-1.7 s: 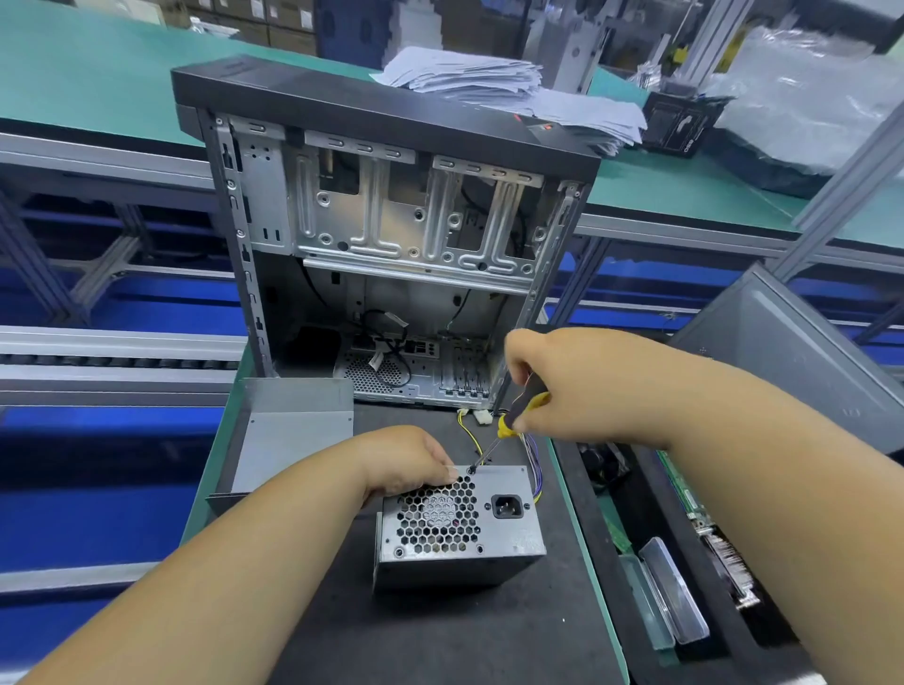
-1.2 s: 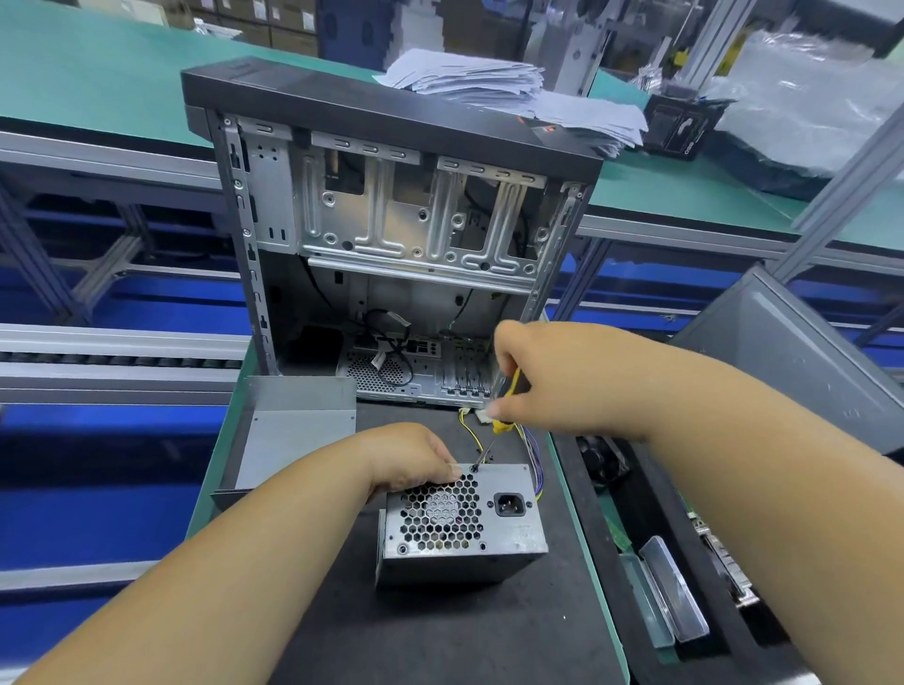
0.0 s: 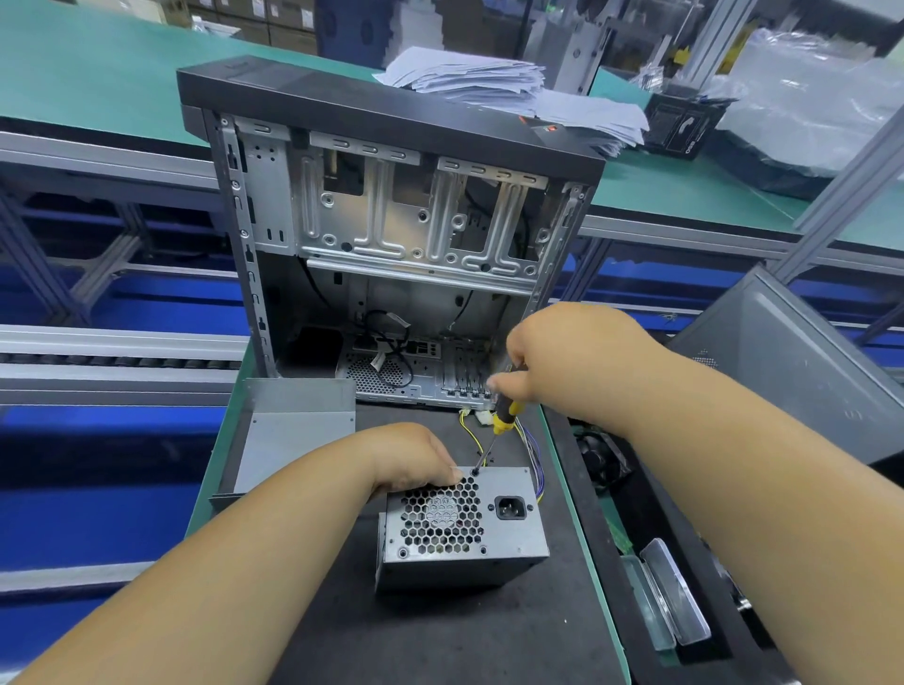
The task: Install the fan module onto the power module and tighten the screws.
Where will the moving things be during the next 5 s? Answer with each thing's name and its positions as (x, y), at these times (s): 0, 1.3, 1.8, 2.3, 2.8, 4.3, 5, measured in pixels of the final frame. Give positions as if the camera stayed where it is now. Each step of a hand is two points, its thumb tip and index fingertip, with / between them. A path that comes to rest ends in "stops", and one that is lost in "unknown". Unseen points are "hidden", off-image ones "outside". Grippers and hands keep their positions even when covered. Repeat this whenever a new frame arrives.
yellow and black screwdriver: (504, 415) (502, 417) (506, 418) (498, 419) (496, 416) (550, 433) (619, 387)
left hand: (457, 473)/(454, 477) (456, 473)/(452, 476) (457, 472)/(451, 475) (458, 474)/(452, 477) (458, 472)/(451, 473) (472, 436)/(472, 435) (498, 410)/(515, 402)
right hand: (486, 367)/(530, 370) (494, 396)/(511, 375) (497, 392)/(521, 375) (484, 386)/(509, 375) (481, 383)/(523, 379) (554, 422)/(557, 432) (635, 372)/(632, 377)

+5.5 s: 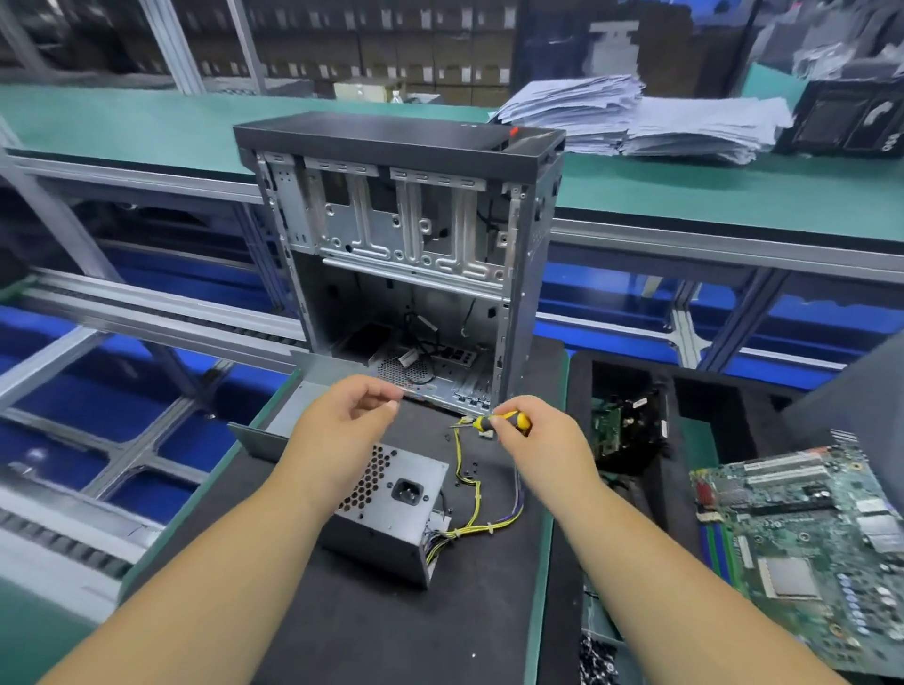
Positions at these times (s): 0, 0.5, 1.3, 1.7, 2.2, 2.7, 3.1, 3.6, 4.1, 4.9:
yellow and black screwdriver: (490, 422) (464, 423) (498, 375) (552, 399) (561, 434) (492, 441) (376, 474) (333, 468) (336, 460) (320, 466)
small black screw: hidden hidden (410, 384) (447, 398) (449, 425) (412, 435) (332, 517) (343, 515) (330, 517) (308, 520)
left hand: (391, 403)/(403, 396) (342, 410)/(351, 403) (407, 377)/(417, 378) (444, 395)/(451, 395) (440, 427)/(454, 416) (412, 434)/(424, 428) (332, 489)/(361, 481) (338, 520)/(348, 514) (354, 515)/(352, 489) (340, 497)/(337, 457)
right hand: (496, 416)/(496, 418) (464, 417)/(466, 414) (532, 355)/(520, 359) (592, 383)/(579, 386) (606, 417)/(595, 423) (528, 430)/(523, 435) (397, 456)/(387, 462) (346, 448)/(338, 448) (314, 386)/(372, 423) (315, 411)/(347, 410)

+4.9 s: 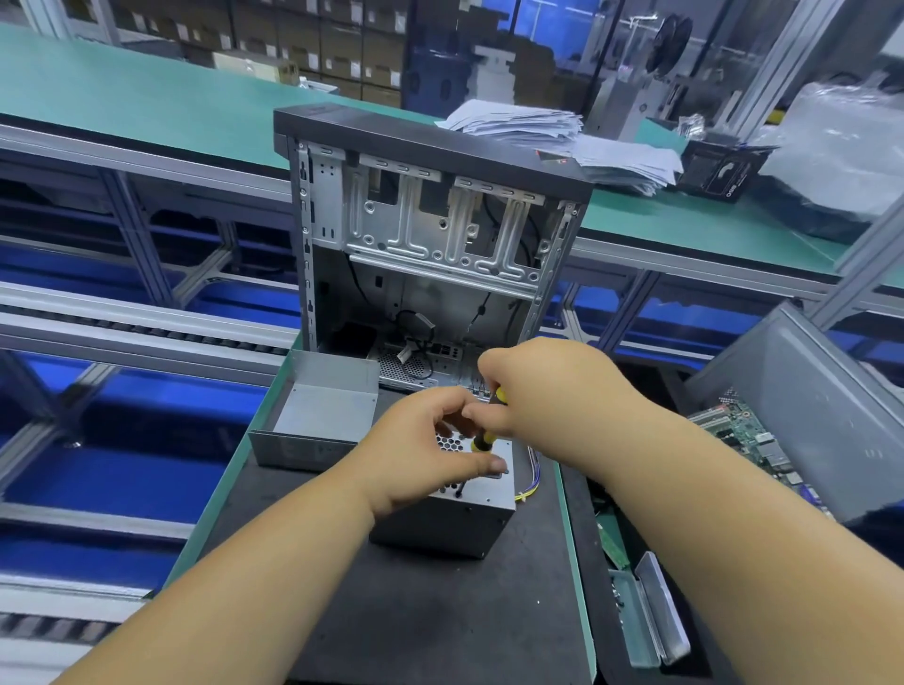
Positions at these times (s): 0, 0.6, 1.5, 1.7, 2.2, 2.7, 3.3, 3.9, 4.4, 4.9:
yellow and black screwdriver: (483, 441) (486, 440) (486, 440) (488, 443) (487, 438) (484, 438) (483, 426) (493, 425) (593, 392) (560, 426)
left hand: (505, 464)/(487, 433) (512, 468)/(502, 432) (504, 462)/(499, 445) (512, 466)/(504, 441) (502, 457)/(486, 444) (501, 459)/(482, 440) (486, 449)/(482, 444) (484, 441)/(490, 423) (467, 399)/(485, 390) (471, 415)/(487, 406)
right hand: (468, 394)/(503, 390) (460, 380)/(520, 402) (468, 416)/(505, 404) (453, 395)/(529, 415) (460, 409)/(525, 402) (468, 417)/(505, 401) (466, 420)/(480, 407) (485, 399)/(510, 398) (606, 384)/(606, 384) (563, 421)/(570, 421)

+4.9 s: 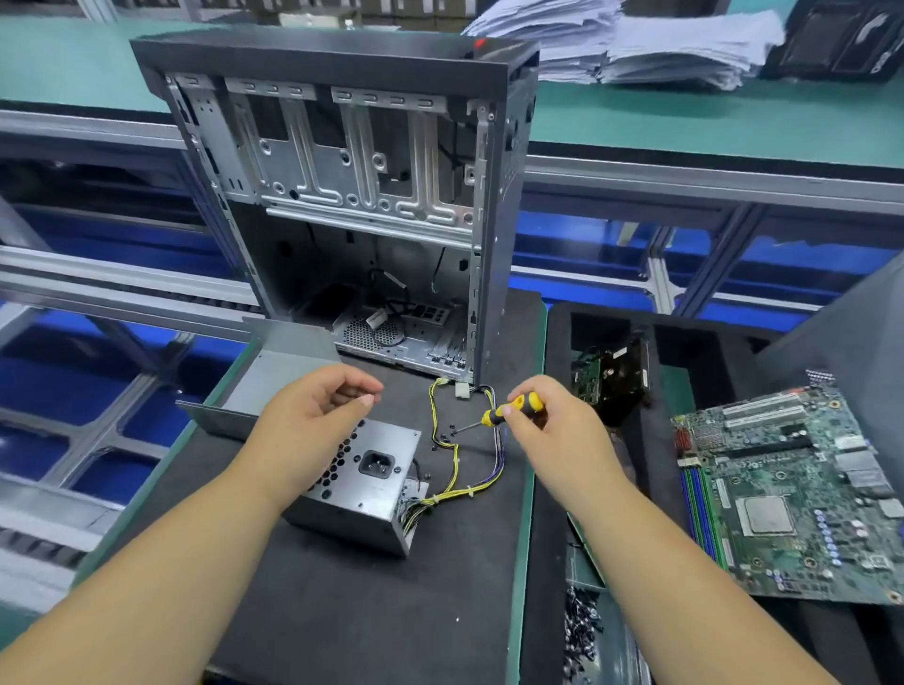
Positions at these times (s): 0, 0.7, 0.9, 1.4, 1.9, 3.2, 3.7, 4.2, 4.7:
yellow and black screwdriver: (500, 415) (501, 414) (501, 408) (533, 337) (499, 407) (559, 353) (481, 358) (294, 346) (206, 329)
small black screw: hidden (459, 434) (457, 426) (439, 352) (453, 425) (448, 371) (353, 379) (200, 371) (141, 352)
left hand: (368, 399)/(382, 390) (371, 400)/(383, 388) (370, 399)/(383, 386) (392, 367)/(415, 352) (371, 387)/(389, 371) (443, 361)/(448, 363) (343, 359)/(360, 360) (222, 377)/(235, 352) (180, 356)/(193, 345)
right hand: (507, 408)/(512, 410) (505, 410)/(512, 410) (508, 405)/(514, 404) (578, 323)/(566, 329) (513, 398)/(517, 403) (606, 339)/(597, 339) (533, 340)/(523, 343) (339, 323)/(332, 326) (243, 308)/(229, 308)

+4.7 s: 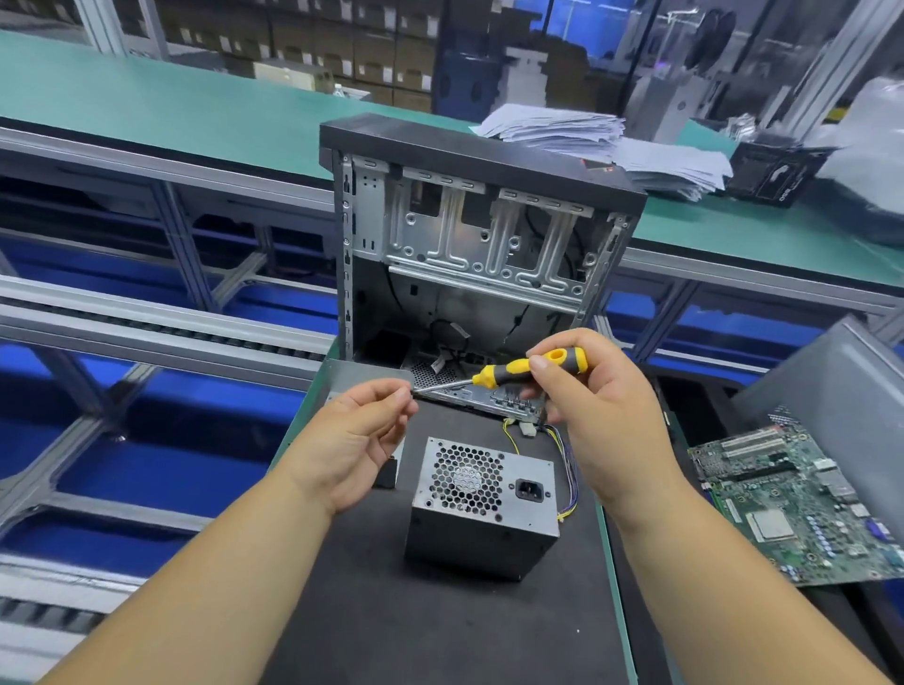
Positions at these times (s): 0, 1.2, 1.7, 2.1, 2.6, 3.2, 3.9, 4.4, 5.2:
yellow and black screwdriver: (499, 374) (488, 376) (497, 371) (489, 377) (468, 385) (461, 384) (452, 384) (460, 392) (456, 392)
small black screw: (414, 391) (415, 392) (420, 392) (437, 415) (437, 433) stops
left hand: (405, 395)/(405, 386) (412, 383)/(421, 393) (417, 384)/(428, 389) (440, 419)/(438, 405) (442, 459)/(446, 436) stops
right hand: (535, 360)/(529, 360) (516, 378)/(509, 365) (528, 356)/(525, 361) (504, 353)/(507, 359) (472, 361)/(482, 365) (464, 365)/(473, 365) (449, 348)/(454, 352) (446, 340)/(463, 342) (447, 351)/(447, 325)

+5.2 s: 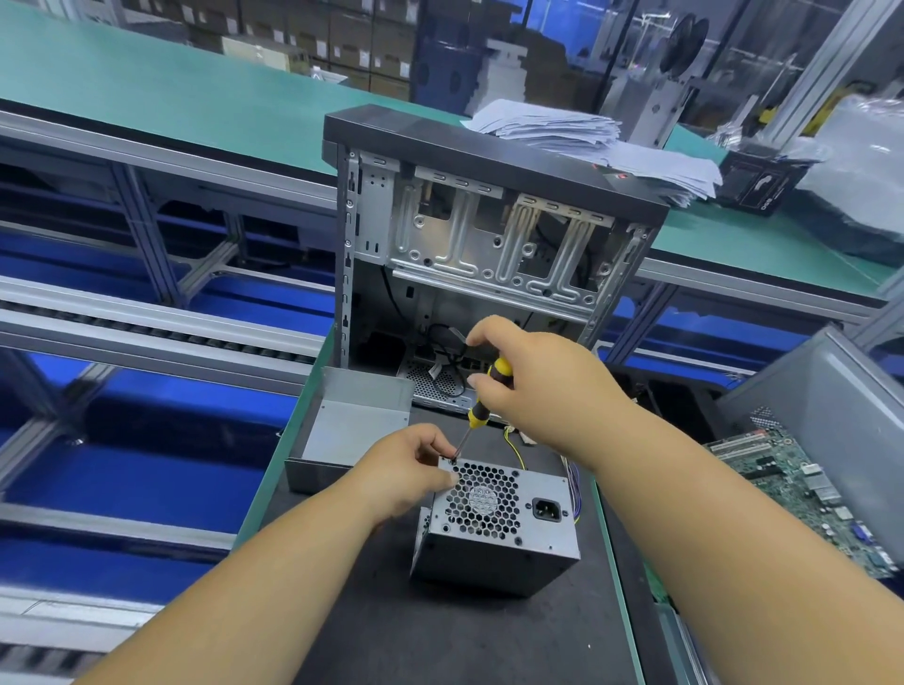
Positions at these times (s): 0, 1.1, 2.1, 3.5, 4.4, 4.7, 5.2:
right hand: (471, 369)/(469, 340) (462, 361)/(482, 366) (471, 378)/(463, 353) (479, 378)/(461, 344) (479, 380)/(464, 366) (462, 378)/(487, 381) (465, 387)/(487, 387)

